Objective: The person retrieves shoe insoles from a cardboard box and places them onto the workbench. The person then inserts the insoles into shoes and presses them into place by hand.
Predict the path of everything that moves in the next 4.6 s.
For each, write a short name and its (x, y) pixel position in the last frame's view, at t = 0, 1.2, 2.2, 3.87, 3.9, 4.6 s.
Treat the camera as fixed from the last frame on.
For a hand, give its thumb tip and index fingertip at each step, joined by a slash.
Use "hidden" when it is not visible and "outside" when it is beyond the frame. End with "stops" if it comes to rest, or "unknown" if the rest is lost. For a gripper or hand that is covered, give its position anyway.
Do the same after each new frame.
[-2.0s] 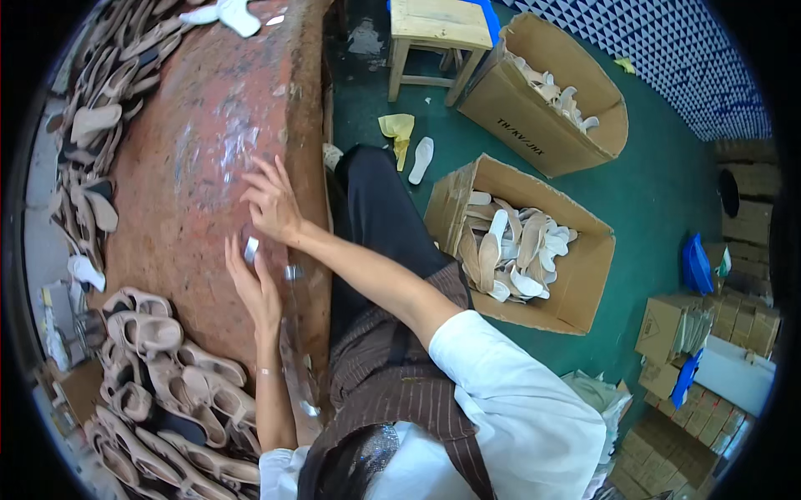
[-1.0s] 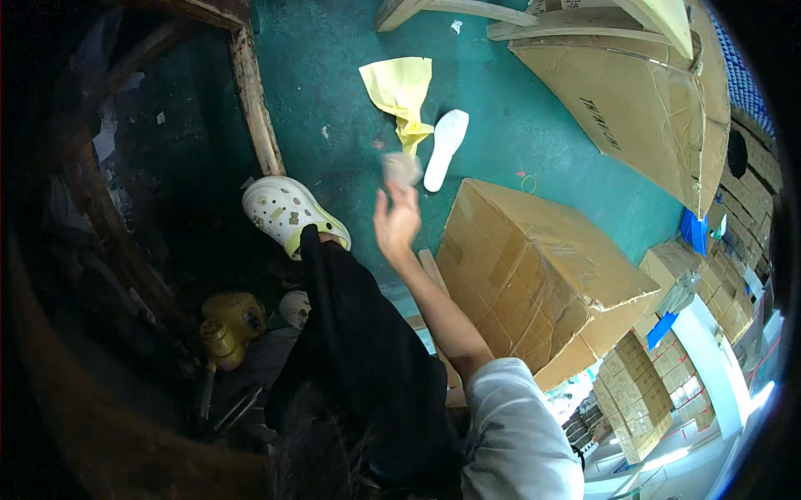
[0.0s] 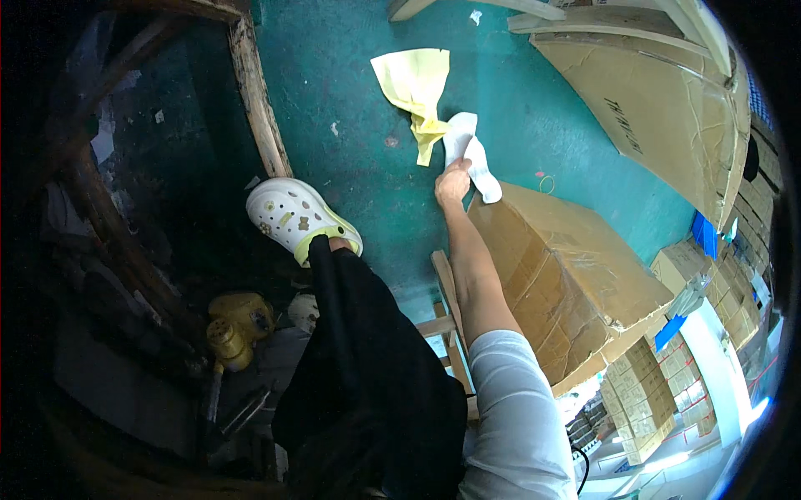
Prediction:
beige and white insole: (482, 170) (648, 419) (559, 435) (711, 225) (714, 235) hidden
beige and white insole: (458, 137) (581, 483) (544, 477) (729, 218) (732, 226) hidden
right hand: (443, 167)/(460, 163) (597, 467)/(607, 469) (536, 486)/(538, 481) (693, 187)/(696, 184) (707, 201)/(712, 199) outside

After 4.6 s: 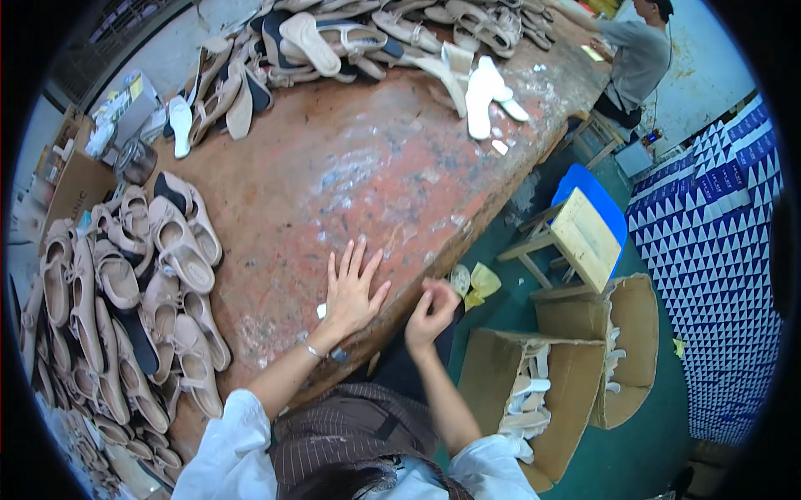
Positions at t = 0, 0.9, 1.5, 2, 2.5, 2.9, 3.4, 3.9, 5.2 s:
heap of beige shoes and insoles: (338, 37) (338, 37) (338, 37) (338, 37) (338, 37) (338, 37) (300, 75) (317, 84) (357, 189)
left hand: (387, 286)/(378, 251) (301, 318)/(299, 293) (297, 305)/(287, 278) (309, 320)/(299, 294) (294, 291)/(284, 268) (219, 37)/(216, 32) (245, 28)/(234, 27) (241, 36)/(237, 37) (260, 40)/(253, 46)
right hand: (429, 292)/(437, 282) (385, 361)/(384, 359) (470, 327)/(464, 330) (524, 104)/(521, 104) (408, 39)/(423, 48) (386, 22)/(407, 25) outside outside (298, 8)/(292, 5)

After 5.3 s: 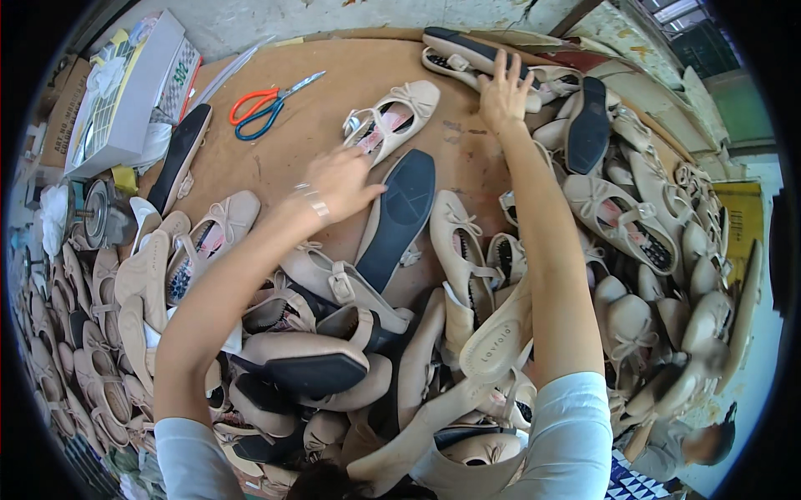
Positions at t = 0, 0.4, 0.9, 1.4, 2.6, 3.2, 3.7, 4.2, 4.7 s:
beige strap shoe with bow: (390, 121) (358, 181) (168, 316) hidden hidden hidden hidden hidden hidden
beige shoe with black sole: (473, 56) (411, 113) (283, 319) (251, 462) hidden hidden hidden hidden hidden
heap of beige shoes and insoles: (350, 350) (350, 350) (350, 350) (315, 367) (283, 362) (309, 478) stops
left hand: (377, 188)/(363, 165) (370, 253)/(352, 234) (259, 399)/(251, 396) (224, 485)/(195, 475) (181, 430)/(184, 410) (293, 475)/(263, 466) (248, 471)/(227, 466) (253, 464)/(233, 462) (255, 461)/(234, 459)
right hand: (484, 84)/(485, 80) (448, 156)/(442, 146) (365, 381)/(362, 369) (430, 488)/(434, 478) (361, 423)/(362, 390) (470, 469)/(471, 465) outside (342, 497)/(343, 492) (314, 479)/(326, 481)

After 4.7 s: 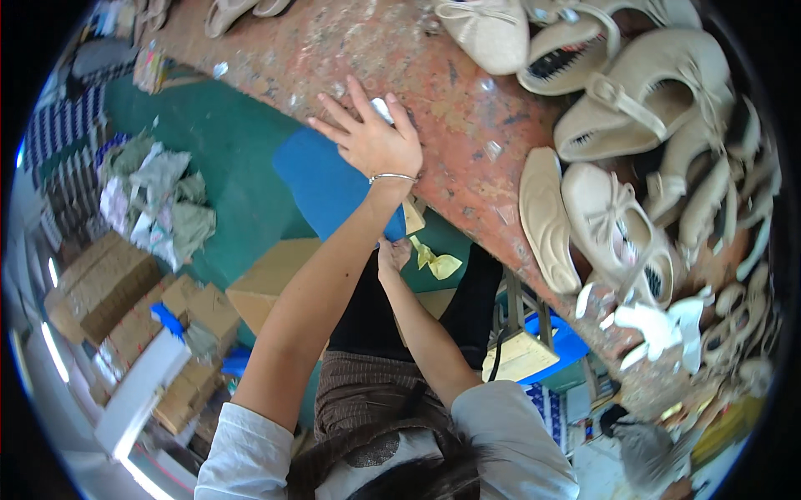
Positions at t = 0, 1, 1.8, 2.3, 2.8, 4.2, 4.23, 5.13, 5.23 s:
beige and white insole: (547, 220) (547, 220) (487, 226) (484, 421) (481, 335) (406, 157) (403, 158) (382, 206) (393, 196)
beige strap shoe with bow: (486, 30) (486, 30) (486, 30) (411, 42) (399, 189) (413, 155) (411, 156) (421, 150) (433, 150)
left hand: (393, 99)/(349, 79) (367, 101)/(328, 83) (408, 117)/(390, 70) (391, 35)/(405, 25) (345, 149)/(339, 132) (365, 111)/(364, 107) (364, 110)/(363, 106) (426, 239)/(437, 205) (423, 235)/(435, 199)
right hand: (375, 229)/(386, 241) (447, 255)/(449, 251) (512, 263)/(517, 254) (484, 410)/(504, 388) (519, 330)/(540, 278) (402, 174)/(381, 150) (400, 173)/(379, 149) (409, 224)/(405, 197) (411, 209)/(409, 168)

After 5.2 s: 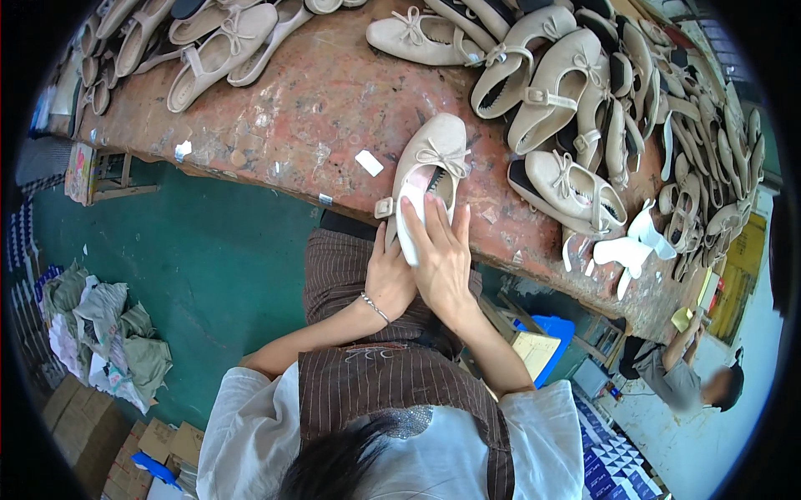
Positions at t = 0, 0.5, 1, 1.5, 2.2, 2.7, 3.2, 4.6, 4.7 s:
beige and white insole: (411, 225) (424, 180) (435, 181) hidden hidden hidden hidden hidden hidden
white insole: (621, 252) (621, 252) (621, 252) (621, 252) (621, 252) (651, 284) (537, 259) (615, 239) (615, 239)
beige strap shoe with bow: (425, 181) (426, 175) (427, 174) (421, 165) (295, 91) (290, 108) stops
beige strap shoe with bow: (574, 190) (574, 190) (574, 190) (574, 190) (574, 190) (576, 193) outside (472, 7) (472, 7)
beige shoe with black sole: (541, 201) (541, 201) (541, 201) (541, 201) (541, 201) (541, 201) (541, 201) (560, 198) (554, 195)
left hand: (426, 267)/(426, 232) (418, 254)/(416, 224) (415, 256)/(414, 234) (403, 249)/(404, 225) (281, 130)/(271, 92) (547, 207)/(563, 199) outside (521, 215)/(537, 183) (519, 216)/(526, 181)
right hand: (418, 239)/(411, 201) (426, 191)/(422, 169) (411, 222)/(433, 186) (405, 178)/(424, 156) (599, 270)/(611, 254) (669, 294)/(674, 279) (536, 258)/(534, 232) (624, 246)/(632, 241) (627, 249)/(636, 245)

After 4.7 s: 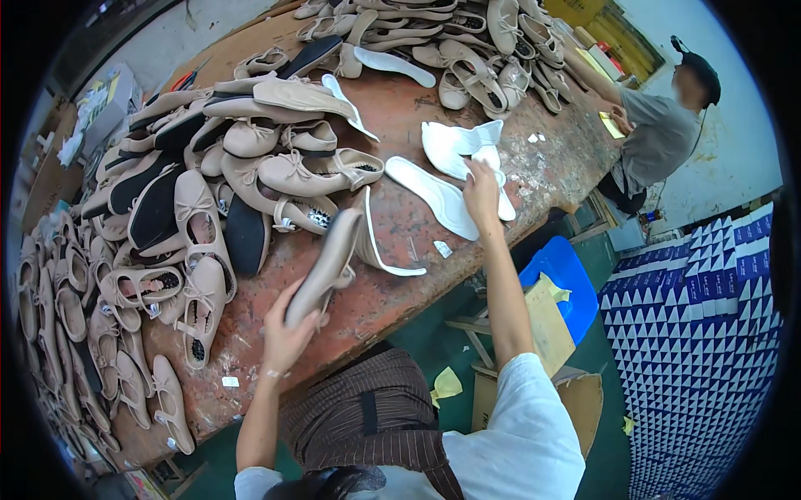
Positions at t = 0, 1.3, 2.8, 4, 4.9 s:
beige shoe with black sole: (325, 266) (237, 325) (334, 376) stops
open cardboard box of insoles: hidden outside (449, 487) (432, 482) (433, 473)
left hand: (318, 315)/(305, 282) (218, 317)/(221, 295) (419, 474)/(419, 472) (396, 498)/(399, 494) (418, 482)/(422, 483)
right hand: (466, 174)/(469, 159) (415, 437)/(433, 451) (404, 482)/(404, 482) (434, 440)/(470, 420) (428, 452)/(445, 446)

